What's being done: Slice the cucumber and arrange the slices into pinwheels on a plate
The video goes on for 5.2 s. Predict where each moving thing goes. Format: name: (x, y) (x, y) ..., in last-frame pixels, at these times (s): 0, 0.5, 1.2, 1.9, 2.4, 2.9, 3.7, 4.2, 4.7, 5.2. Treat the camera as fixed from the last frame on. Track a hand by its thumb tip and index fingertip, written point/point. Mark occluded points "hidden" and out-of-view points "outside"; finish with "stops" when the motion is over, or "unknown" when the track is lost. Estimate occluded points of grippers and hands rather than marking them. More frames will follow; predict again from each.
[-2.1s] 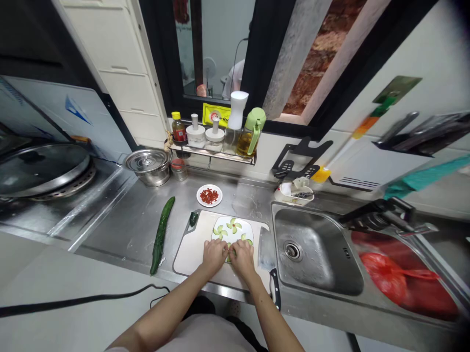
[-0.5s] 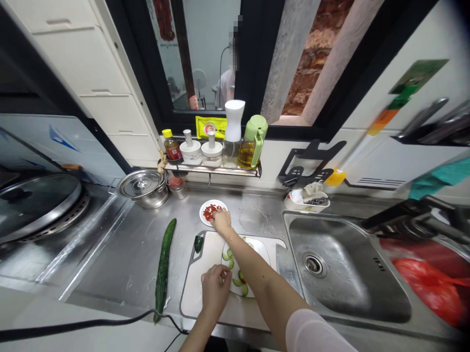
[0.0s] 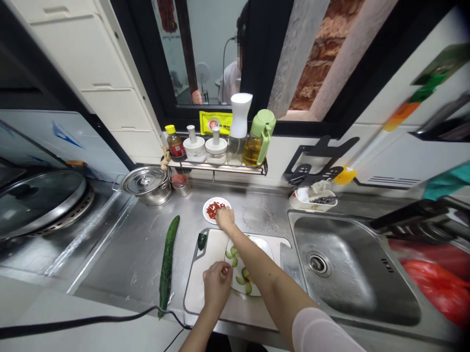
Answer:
pinch of red chili pieces: hidden (223, 211) (234, 253) (234, 259) (238, 257) (234, 256) (232, 256) (232, 256) hidden hidden
left hand: (228, 269)/(231, 270) (226, 259)/(226, 259) (232, 256)/(231, 253) (230, 260)/(231, 261) (222, 254)/(222, 253) (227, 253)/(226, 252) stops
right hand: (217, 215)/(216, 216) (220, 207)/(220, 212) (235, 250)/(235, 254) (238, 260)/(237, 262) (243, 258)/(240, 259) (238, 255)/(235, 258) (237, 256)/(235, 259) (237, 254)/(236, 257) (251, 246)/(250, 248) (251, 245)/(250, 246)

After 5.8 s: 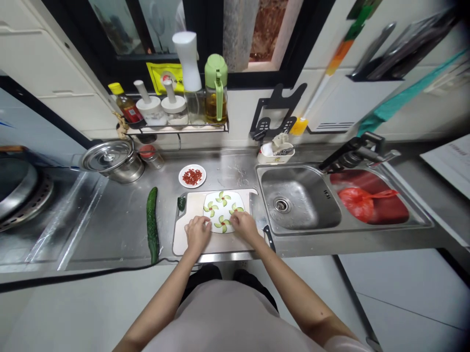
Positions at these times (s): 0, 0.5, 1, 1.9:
left hand: (208, 222)/(207, 221) (220, 224)/(219, 225) (213, 222)/(213, 218) (210, 224)/(208, 217)
right hand: (236, 214)/(235, 217) (224, 222)/(224, 225) (231, 216)/(229, 219) (240, 224)/(243, 221)

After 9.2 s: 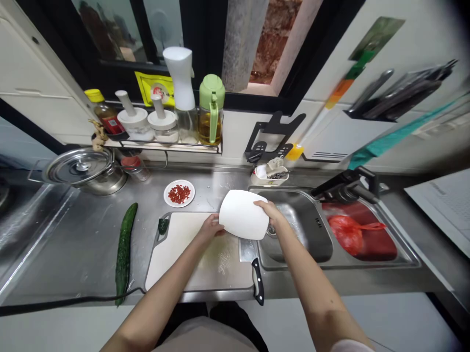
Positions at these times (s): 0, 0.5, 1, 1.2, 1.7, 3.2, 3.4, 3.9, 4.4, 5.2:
empty white square plate: (244, 214) (221, 197) stops
black-handled cleaver: (252, 259) (252, 259) (252, 259) (252, 259) (252, 259) (250, 251) (250, 251) (248, 250) (226, 245) (206, 247)
short cucumber end piece: (163, 226) (163, 226) (163, 226) (163, 226) (163, 226) (161, 222) (170, 223) (195, 246) (198, 248) (200, 245)
left hand: (226, 226)/(223, 217) (210, 209)/(205, 203) (210, 208)/(205, 203) (209, 208)/(205, 203) (206, 211)/(204, 204) (167, 224)/(159, 218) (173, 227)/(166, 219) (194, 251)/(193, 242) (196, 252)/(197, 244) (195, 249)/(199, 242)
right hand: (255, 203)/(254, 202) (237, 201)/(238, 199) (236, 200)/(235, 199) (236, 201)/(235, 199) (235, 201)/(235, 197) (249, 260)/(255, 251) (250, 260)/(255, 250) (250, 262)/(250, 258) (233, 258)/(234, 257) (217, 262)/(216, 258)

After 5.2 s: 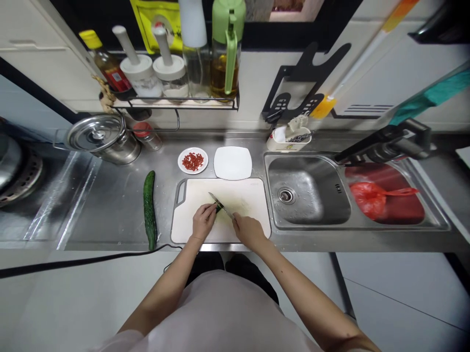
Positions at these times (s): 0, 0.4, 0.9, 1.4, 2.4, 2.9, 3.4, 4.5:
black-handled cleaver: (224, 208) (223, 209) (221, 208) (219, 208) (217, 205) (216, 205) stops

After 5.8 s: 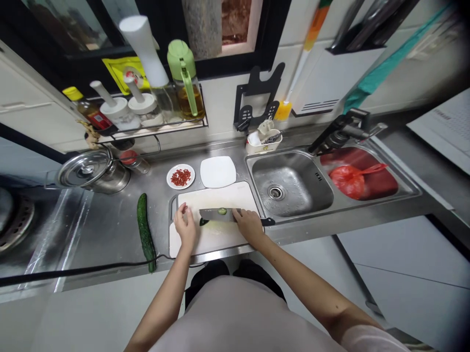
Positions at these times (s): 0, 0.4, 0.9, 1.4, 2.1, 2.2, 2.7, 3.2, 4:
black-handled cleaver: (225, 215) (230, 217) (231, 218) (234, 214) (235, 213) (235, 213) (224, 208) (213, 214) (209, 217)
round cucumber slice: (222, 210) (223, 214) (221, 211) (187, 201) stops
left hand: (189, 210)/(187, 203) (224, 214)/(224, 211) (219, 210)/(219, 209) (186, 200)/(184, 200) (182, 199)/(182, 197) (182, 199)/(182, 197) (195, 210)/(197, 208) (205, 219)/(207, 214) (205, 219)/(207, 216)
right hand: (240, 217)/(234, 210) (239, 218)/(234, 210) (240, 218)/(234, 211) (249, 218)/(246, 209) (249, 218)/(246, 209) (249, 217)/(246, 210) (233, 217)/(234, 218) (224, 224)/(225, 223) (223, 228)/(222, 229)

